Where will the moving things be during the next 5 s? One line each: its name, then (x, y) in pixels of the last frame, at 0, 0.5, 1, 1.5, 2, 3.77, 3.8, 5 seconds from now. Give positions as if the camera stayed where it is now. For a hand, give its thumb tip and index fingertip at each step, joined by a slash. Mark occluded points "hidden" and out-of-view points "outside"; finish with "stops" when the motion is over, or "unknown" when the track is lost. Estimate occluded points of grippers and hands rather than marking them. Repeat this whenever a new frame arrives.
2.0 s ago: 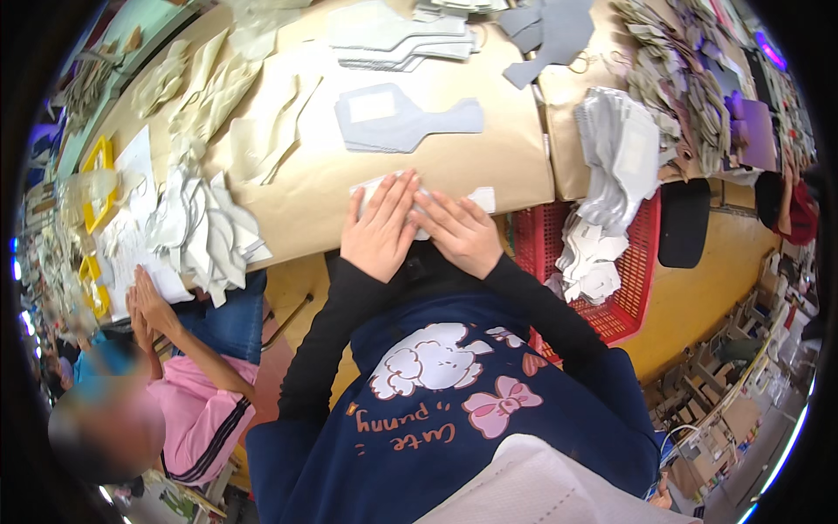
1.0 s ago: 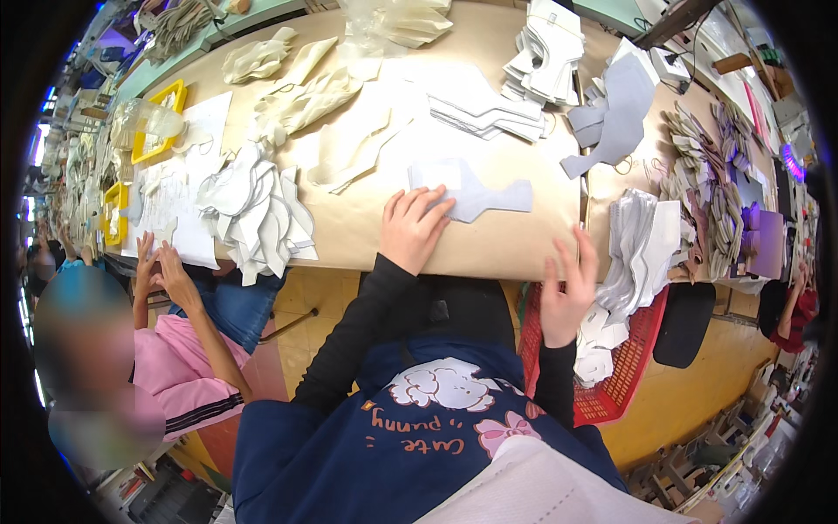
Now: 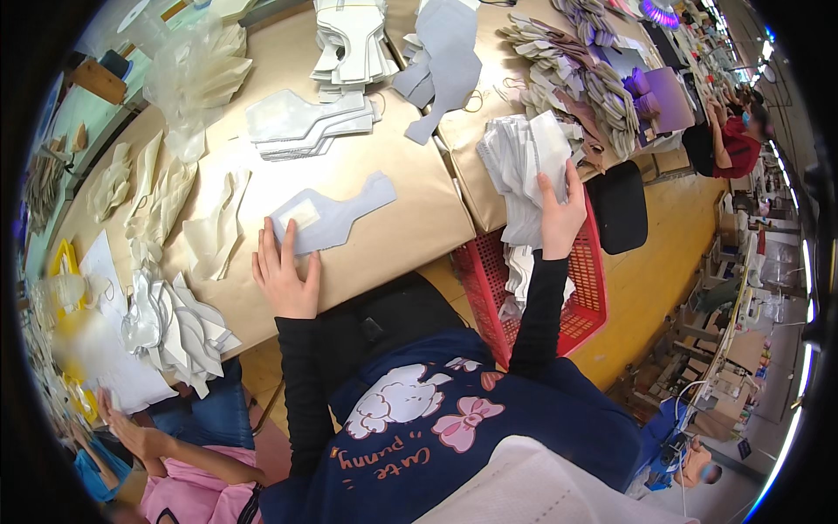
grey fabric piece with white lining: (550, 157) (541, 156) (546, 122) (290, 119) stops
blue-grey fabric piece with patch: (325, 219) (325, 219) (325, 219) (325, 219) (325, 219) (331, 189) (328, 187) (321, 162)
translucent white lining piece: hidden hidden hidden hidden hidden (426, 196) (436, 194) (388, 319)
right hand: (542, 174)/(568, 160) (519, 171)/(558, 147) (524, 136)/(563, 119) (426, 119)/(464, 60) (377, 207)/(363, 192) (435, 197)/(429, 179) (443, 194)/(438, 176) (395, 315)/(383, 313)

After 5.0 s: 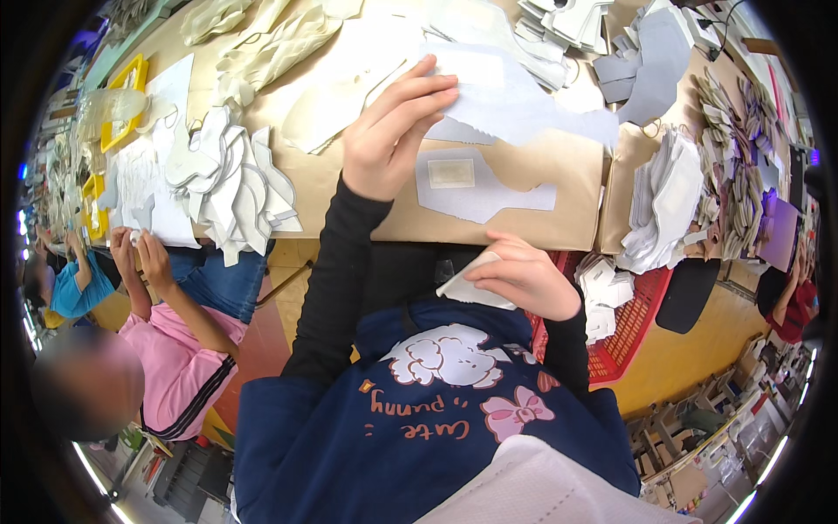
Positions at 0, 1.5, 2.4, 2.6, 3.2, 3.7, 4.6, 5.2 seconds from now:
blue-grey fabric piece with patch: (504, 94) (482, 98) stops
blue-grey fabric piece with patch: (461, 131) (442, 124) stops
blue-grey fabric piece with patch: (471, 186) (471, 186) (471, 186) (471, 186) (471, 186) (466, 188) (472, 200) (477, 203)
translucent white lining piece: (474, 283) (456, 200) (463, 202) (463, 201) (464, 198) (465, 188) (471, 200) (477, 203)
left hand: (426, 119)/(446, 100) (411, 198)/(412, 181) (423, 205)/(421, 182) (422, 205)/(418, 181) (419, 202)/(415, 178) (481, 225)/(486, 208) (462, 226)/(504, 216) (485, 230)/(463, 157)
right hand: (482, 282)/(474, 275) (458, 205)/(450, 185) (503, 221)/(498, 209) (507, 219)/(505, 210) (511, 216)/(512, 207) (523, 218)/(524, 202) (549, 222)/(557, 198) (539, 226)/(564, 191)

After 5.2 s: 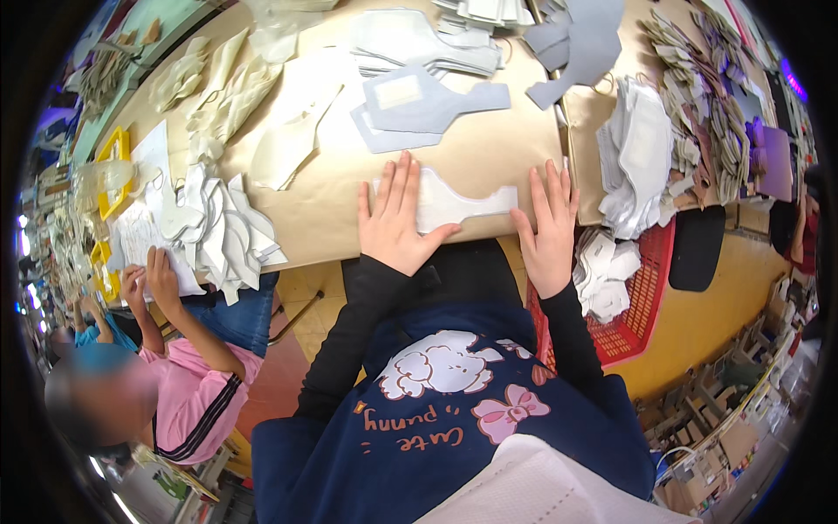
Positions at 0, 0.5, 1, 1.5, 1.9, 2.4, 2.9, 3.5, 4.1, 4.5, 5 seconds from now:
blue-grey fabric piece with patch: (419, 101) (419, 101) (419, 101) (419, 101) (419, 101) (419, 101) (419, 101) (419, 101) (419, 101) (424, 104) (438, 201)
blue-grey fabric piece with patch: (443, 203) (431, 205) (427, 191) (446, 192) (457, 193) (447, 200) (423, 69) (404, 23) stops
translucent white lining piece: (443, 203) (431, 205) (427, 191) (446, 192) (457, 193) (447, 200) (423, 69) (404, 23) stops
translucent white lining piece: (288, 149) (288, 149) (288, 149) (295, 138) (291, 137) (292, 136) (294, 135) (277, 158) (460, 232) (529, 222) (562, 235)
left hand: (457, 227)/(419, 162) (402, 209)/(373, 164) (302, 171)/(295, 157) (330, 145)/(316, 134) (321, 143)/(316, 141) (325, 146)/(319, 140) (315, 141)/(313, 139) (243, 192)/(243, 183) (423, 227)/(428, 212) (398, 112)/(358, 91) (401, 204)/(373, 176)
right hand: (510, 213)/(527, 171) (479, 215)/(474, 202) (438, 199)/(426, 154) (451, 220)/(448, 167) (474, 180)/(476, 162) (453, 213)/(465, 173) (437, 69)/(440, 31) (325, 177)/(317, 155) (456, 216)/(448, 163) (532, 213)/(537, 173) (568, 216)/(559, 195)

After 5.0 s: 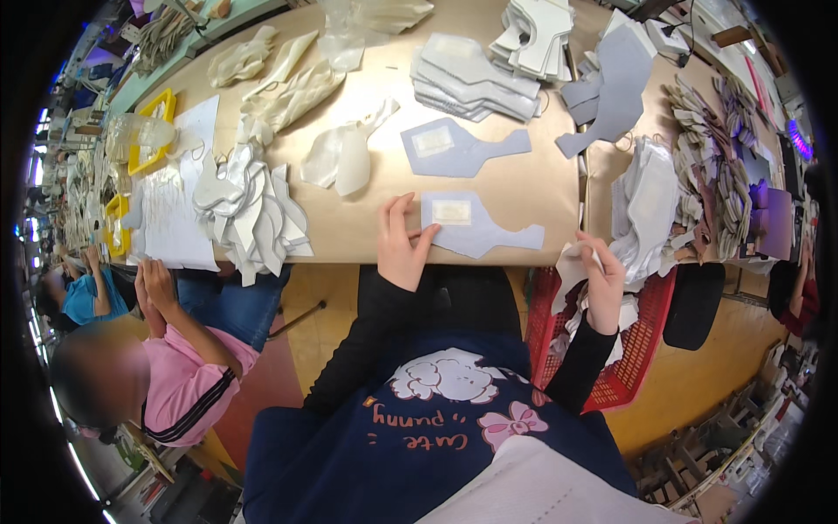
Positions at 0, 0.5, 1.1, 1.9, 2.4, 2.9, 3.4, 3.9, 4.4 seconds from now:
blue-grey fabric piece with patch: (469, 224) (442, 210) (442, 210) (442, 210) (442, 210) (442, 210) (442, 210) (463, 216) (478, 229)
translucent white lining piece: (571, 272) (477, 277) (462, 232) (457, 228) (455, 226) (456, 227) (464, 231) (462, 221) (472, 233)
left hand: (431, 223)/(412, 193) (439, 257)/(442, 246) (411, 236)/(412, 218) (414, 231)/(415, 217) (417, 230)/(415, 217) (429, 236)/(426, 210) (431, 241)/(424, 211) (474, 250)/(476, 226) (475, 251)/(471, 210)
right hand: (578, 256)/(573, 237) (479, 264)/(493, 217) (468, 254)/(458, 224) (463, 245)/(452, 216) (460, 245)/(451, 214) (458, 243)/(450, 215) (503, 242)/(499, 232) (501, 240)/(500, 223) (535, 244)/(538, 214)

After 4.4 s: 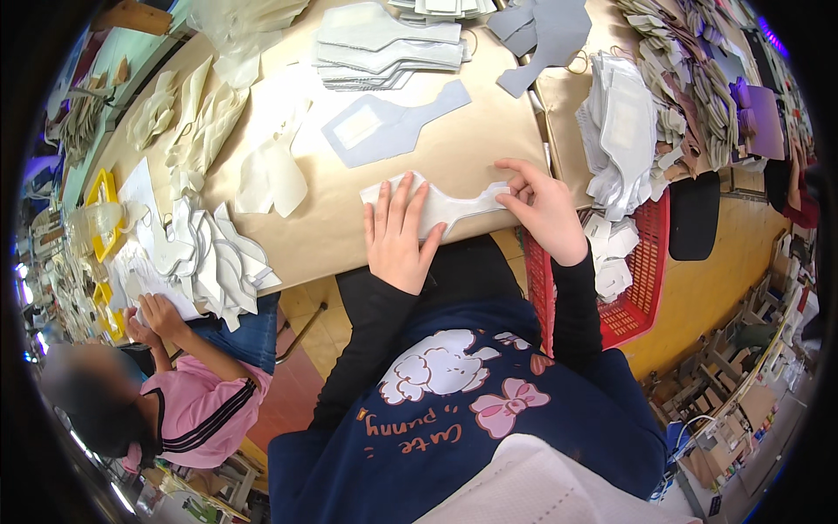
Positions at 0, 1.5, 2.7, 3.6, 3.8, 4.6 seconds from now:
blue-grey fabric piece with patch: (432, 207) (429, 206) (416, 206) (369, 23) stops
translucent white lining piece: (432, 207) (429, 206) (416, 206) (369, 23) stops
translucent white lining piece: (285, 179) (285, 179) (285, 179) (285, 179) (302, 205) (545, 183)
translucent white lining piece: (255, 183) (255, 183) (255, 183) (255, 183) (295, 216) (241, 179)
left hand: (440, 225)/(423, 184) (406, 227)/(386, 186) (335, 211)/(311, 187) (303, 213)/(297, 197) (297, 236)/(281, 233) (261, 213)/(225, 197)
right hand: (504, 200)/(499, 167) (484, 219)/(492, 170) (442, 241)/(416, 213) (381, 212)/(360, 196) (385, 231)/(359, 205) (548, 168)/(544, 141)

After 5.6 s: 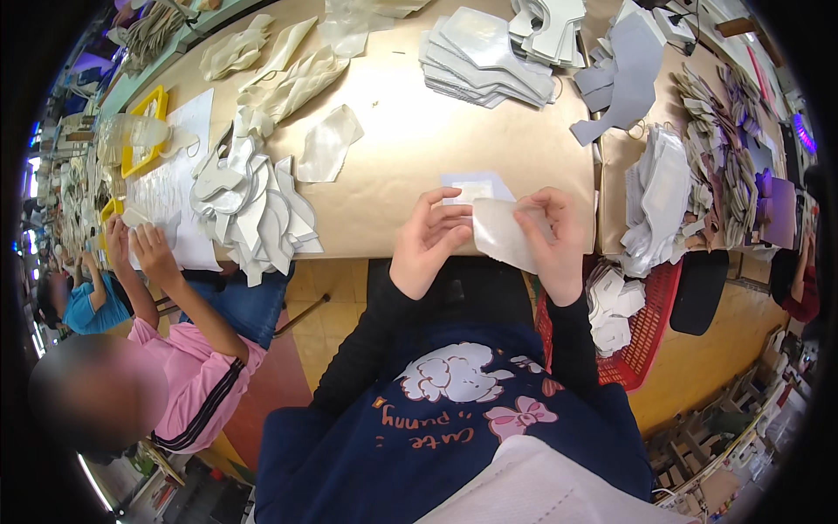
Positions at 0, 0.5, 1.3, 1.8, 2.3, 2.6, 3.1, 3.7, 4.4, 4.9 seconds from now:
blue-grey fabric piece with patch: (477, 189) (477, 189) (477, 189) (477, 189) (477, 189) (477, 189) (477, 189) (506, 200) (484, 197) (476, 199)
translucent white lining piece: (505, 233) (487, 213) (477, 200) (478, 200) (479, 200) (479, 199) (485, 200) (498, 203) (478, 198) (476, 199)
left hand: (463, 229)/(462, 205) (439, 204)/(443, 184) (413, 186)/(412, 170) (445, 205)/(444, 185) (449, 203)/(448, 176) (453, 209)/(450, 177) (457, 207)/(455, 180) (498, 224)/(501, 191) (532, 225)/(546, 211) (529, 228)/(551, 211)
right hand: (522, 216)/(533, 198) (494, 225)/(487, 200) (485, 208)/(478, 185) (485, 208)/(478, 185) (485, 207)/(478, 186) (500, 211)/(496, 198) (520, 214)/(515, 208) (560, 217)/(560, 200) (556, 214)/(563, 193) (550, 249)/(559, 211)

